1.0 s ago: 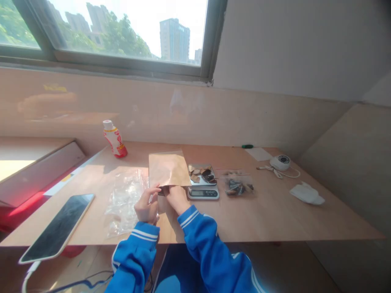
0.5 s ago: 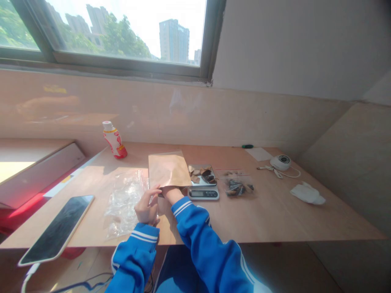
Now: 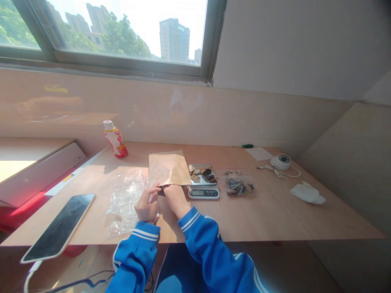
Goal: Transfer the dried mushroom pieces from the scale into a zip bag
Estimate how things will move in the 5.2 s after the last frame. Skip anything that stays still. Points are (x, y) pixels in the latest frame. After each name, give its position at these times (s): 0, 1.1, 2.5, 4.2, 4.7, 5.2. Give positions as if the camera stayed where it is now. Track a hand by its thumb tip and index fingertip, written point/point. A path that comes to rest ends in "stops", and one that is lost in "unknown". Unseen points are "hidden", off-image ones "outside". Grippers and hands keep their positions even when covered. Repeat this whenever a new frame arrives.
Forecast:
clear zip bag: hidden hidden hidden (131, 191) (198, 176) (203, 181)
small tan dried mushroom clump: hidden hidden (220, 169) hidden (237, 209) (237, 209)
left hand: (155, 192)/(159, 190) (154, 193)/(158, 190) (154, 193)/(158, 191) (133, 193)/(133, 190) (194, 204)/(197, 191) (204, 199)/(206, 187)

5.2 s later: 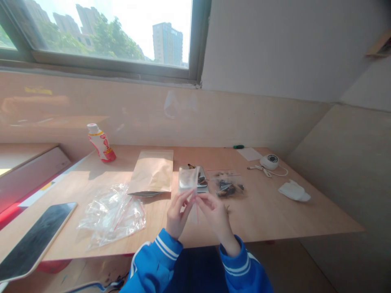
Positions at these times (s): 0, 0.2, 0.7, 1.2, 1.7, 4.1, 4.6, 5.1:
clear zip bag: (191, 184) (192, 184) (180, 184) (179, 187) (182, 188) hidden (173, 192) (173, 193)
dried mushroom pieces: (195, 176) (195, 176) (195, 176) (195, 176) (195, 176) (187, 172) (183, 170) (186, 165)
left hand: (192, 202)/(193, 191) (189, 198)/(190, 187) (180, 200)/(181, 189) (178, 199)/(179, 186) (169, 199)/(170, 187) unknown
right hand: (197, 198)/(194, 197) (194, 195)/(192, 195) (188, 194)/(185, 196) (185, 193)/(183, 195) (197, 184)/(196, 186) (188, 177)/(188, 171) (183, 174)/(180, 167) (187, 170)/(188, 164)

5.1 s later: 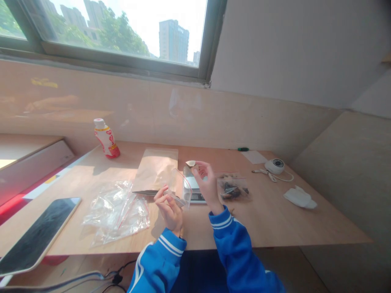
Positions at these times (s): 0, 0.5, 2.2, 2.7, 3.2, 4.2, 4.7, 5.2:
clear zip bag: (179, 194) (177, 195) hidden (173, 194) (184, 189) (193, 205) (198, 206) (199, 206)
dried mushroom pieces: (193, 166) (196, 170) (172, 191) (173, 193) (184, 193) (195, 206) (198, 208) (199, 208)
right hand: (194, 171)/(194, 164) (194, 172)/(195, 162) (174, 190)/(170, 184) (178, 208)/(187, 178) (202, 187)/(197, 176) (209, 195)/(204, 195) (217, 196)/(214, 196) (218, 194)/(214, 193)

